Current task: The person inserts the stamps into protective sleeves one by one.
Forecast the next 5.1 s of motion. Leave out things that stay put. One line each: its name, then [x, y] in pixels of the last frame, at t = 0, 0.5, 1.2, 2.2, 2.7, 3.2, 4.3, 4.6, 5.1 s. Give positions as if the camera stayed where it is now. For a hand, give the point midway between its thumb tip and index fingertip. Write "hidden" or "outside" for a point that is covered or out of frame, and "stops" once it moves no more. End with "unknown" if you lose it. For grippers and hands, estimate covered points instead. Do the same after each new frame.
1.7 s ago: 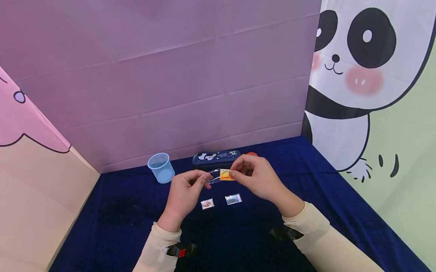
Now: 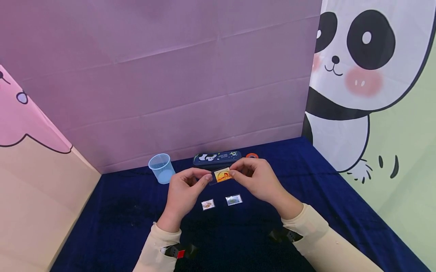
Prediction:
orange postage stamp: [223, 175] [222, 177] [222, 180] [222, 179] [223, 179] [229, 175] [252, 187] [256, 192] [259, 196]
clear plastic stamp sleeve: [215, 178] [218, 178] [221, 180] [221, 179] [223, 179] [229, 175] [251, 187] [255, 192] [259, 196]
left hand: [219, 173] [219, 173] [221, 174] [222, 175] [224, 175] [230, 172] [251, 183] [256, 187] [260, 190]
right hand: [238, 171] [237, 174] [238, 176] [237, 176] [238, 175] [247, 164] [274, 157] [278, 160] [280, 166]

